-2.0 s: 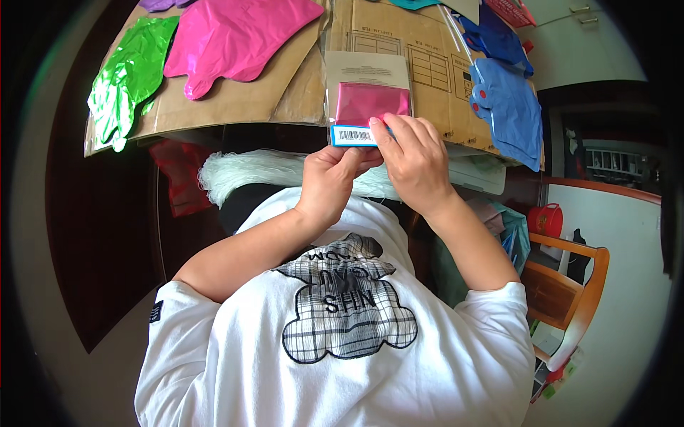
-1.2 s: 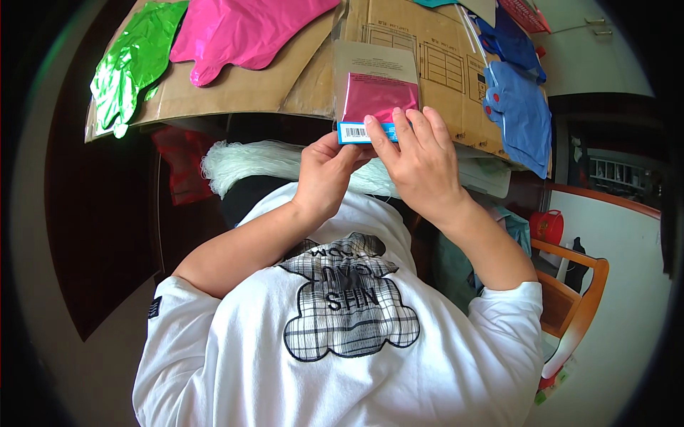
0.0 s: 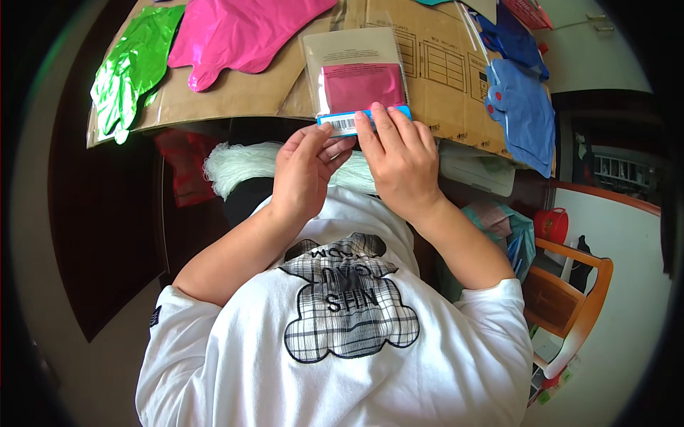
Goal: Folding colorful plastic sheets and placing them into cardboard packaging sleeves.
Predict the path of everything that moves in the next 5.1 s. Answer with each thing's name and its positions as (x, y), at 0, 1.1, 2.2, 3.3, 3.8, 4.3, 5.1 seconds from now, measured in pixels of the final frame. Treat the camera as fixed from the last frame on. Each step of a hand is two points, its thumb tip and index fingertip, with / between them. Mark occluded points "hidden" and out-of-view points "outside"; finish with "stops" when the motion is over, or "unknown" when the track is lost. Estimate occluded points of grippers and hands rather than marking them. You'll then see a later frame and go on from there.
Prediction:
clear packet with cardboard insert and folded pink foil sheet: (356, 81) (385, 108) (391, 104) (392, 110) (394, 104) (392, 100) (370, 103)
left hand: (329, 128)/(336, 125) (350, 138)/(336, 120) (369, 147)/(389, 132) (348, 142)/(353, 135) (356, 141)/(360, 140) (348, 141)/(352, 145) (367, 36)/(365, 41)
right hand: (372, 143)/(365, 115) (407, 145)/(418, 128) (413, 142)/(419, 134) (412, 149)/(410, 144) (414, 147)/(408, 150) (410, 156)/(398, 157) (406, 154)/(393, 149)

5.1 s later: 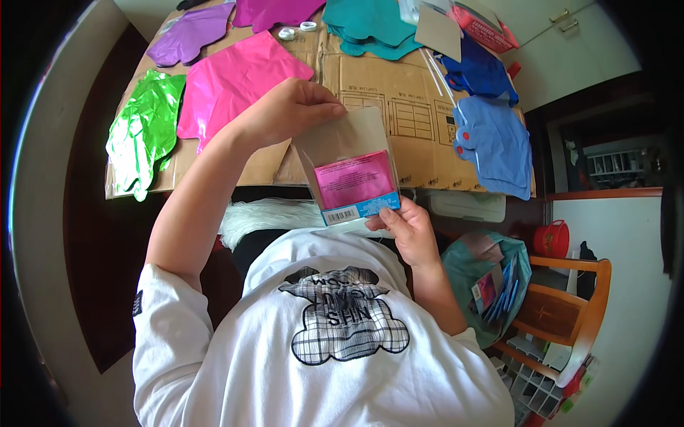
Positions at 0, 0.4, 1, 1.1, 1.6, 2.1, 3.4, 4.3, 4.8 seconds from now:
clear packet with cardboard insert and folded pink foil sheet: (349, 168) (353, 161) (355, 152) (355, 151) (354, 154) (357, 147) (360, 133) (349, 152) (350, 154)
left hand: (340, 110)/(340, 112) (344, 98)/(345, 105) (340, 90)/(339, 99) (339, 88)/(340, 98) (344, 80)/(349, 98) (325, 69)/(345, 77) (345, 193)/(345, 170) (340, 195)/(336, 171) (365, 144)/(363, 101)
right hand: (384, 207)/(374, 203) (389, 201)/(379, 198) (389, 191)/(378, 190) (388, 194)/(379, 191) (386, 194)/(380, 195) (390, 192)/(384, 187) (383, 186)/(377, 178) (385, 190)/(372, 194) (384, 191)/(368, 198)

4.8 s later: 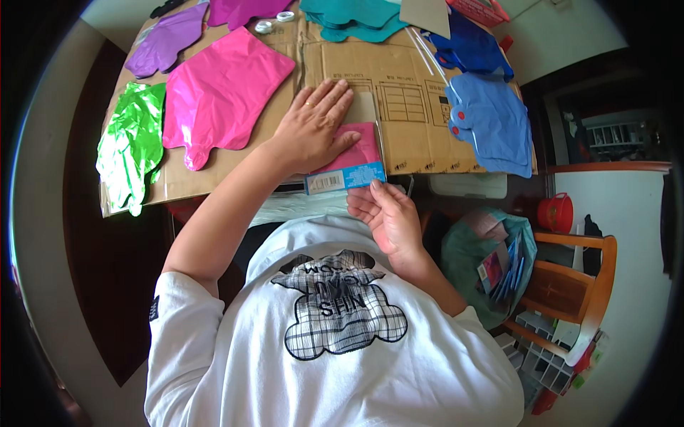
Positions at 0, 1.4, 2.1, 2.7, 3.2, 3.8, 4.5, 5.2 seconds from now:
clear packet with cardboard insert and folded pink foil sheet: (341, 144) (345, 151) (348, 160) (336, 172) (330, 163) (341, 158) (333, 158) (339, 129)
left hand: (355, 132)/(350, 87) (322, 204)/(317, 179) (308, 201)/(322, 187) (319, 199)/(323, 186) (307, 188)/(314, 177) (300, 178)/(323, 169) (330, 204)/(321, 180) (297, 145)/(284, 116)
right hand: (379, 179)/(364, 187) (384, 185)/(377, 186) (388, 175)/(380, 174) (368, 174)/(368, 185) (371, 204)/(361, 195) (375, 179)/(372, 175) (373, 195)/(367, 168) (372, 169)/(370, 141)

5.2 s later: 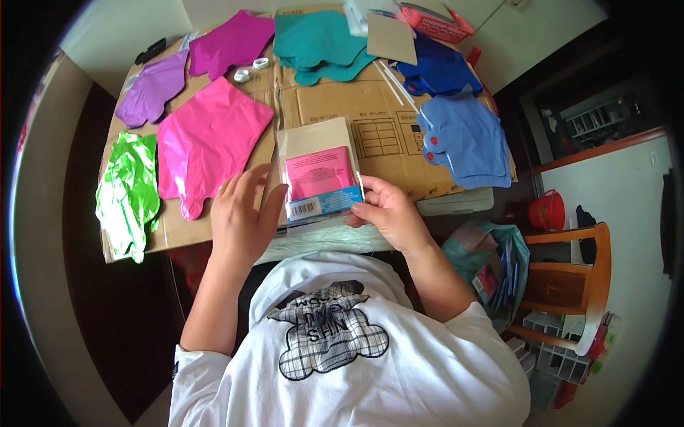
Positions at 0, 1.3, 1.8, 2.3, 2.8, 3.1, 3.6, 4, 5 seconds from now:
thin translucent plastic straw: hidden (389, 80) (389, 78) (380, 108) (380, 208) (380, 216) (377, 215) (370, 181) (355, 152)
left hand: (281, 192)/(267, 165) (327, 179)/(325, 141) (330, 180)/(331, 152) (337, 198)/(337, 185) (342, 196)/(342, 190) (346, 195)/(348, 190) stops
right hand: (353, 205)/(349, 179) (361, 204)/(356, 176) (395, 98)/(405, 98) (402, 133)/(409, 133) (410, 231)/(410, 219) (404, 242)/(404, 231) (401, 241)/(402, 231) (385, 218)/(386, 209) (375, 191)/(371, 180)

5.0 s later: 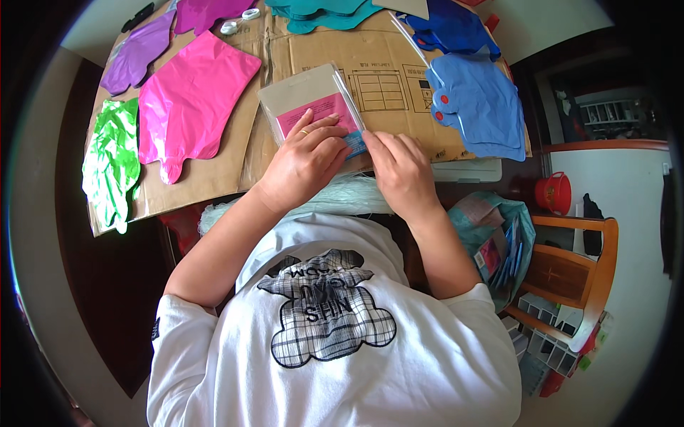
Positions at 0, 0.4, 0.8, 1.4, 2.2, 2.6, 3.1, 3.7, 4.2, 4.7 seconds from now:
clear packet with cardboard insert and folded pink foil sheet: (313, 116) (311, 115) (316, 119) (320, 140) (324, 209) (321, 163) (319, 140) (308, 111) (308, 111) (313, 119)
thin translucent plastic straw: (349, 102) (347, 101) (348, 104) (350, 123) hidden hidden hidden hidden hidden hidden
right hand: (374, 150)/(370, 137) (368, 151)/(366, 136) (376, 163)/(371, 143) (364, 173)/(387, 156) (361, 201)/(357, 183) (360, 194)/(361, 179) (360, 174)/(355, 153) (356, 137)/(360, 108) (355, 152)/(354, 124) (382, 168)/(382, 156)

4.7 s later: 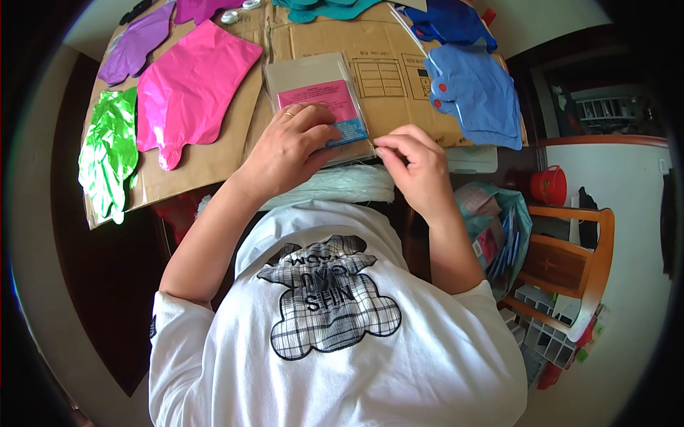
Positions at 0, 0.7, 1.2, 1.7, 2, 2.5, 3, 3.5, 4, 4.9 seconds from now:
thin clear adhesive backing strip: hidden (354, 157) (351, 157) (351, 159) (351, 163) (348, 160) (323, 205) hidden hidden hidden
left hand: (329, 153)/(337, 135) (323, 148)/(342, 139) (321, 147)/(341, 138) (322, 149)/(340, 140) (318, 147)/(341, 138) (320, 147)/(341, 139) (321, 146)/(342, 138) (324, 144)/(337, 132) (304, 147)/(317, 140) (289, 177)/(303, 154)
right hand: (384, 152)/(383, 141) (379, 165)/(384, 152) (380, 155)/(382, 153) (379, 165)/(385, 165) (368, 203)/(375, 200) (378, 161)/(379, 156) (346, 238)/(351, 233) (363, 169)/(366, 168) (326, 148)/(321, 130) (398, 160)/(403, 152)

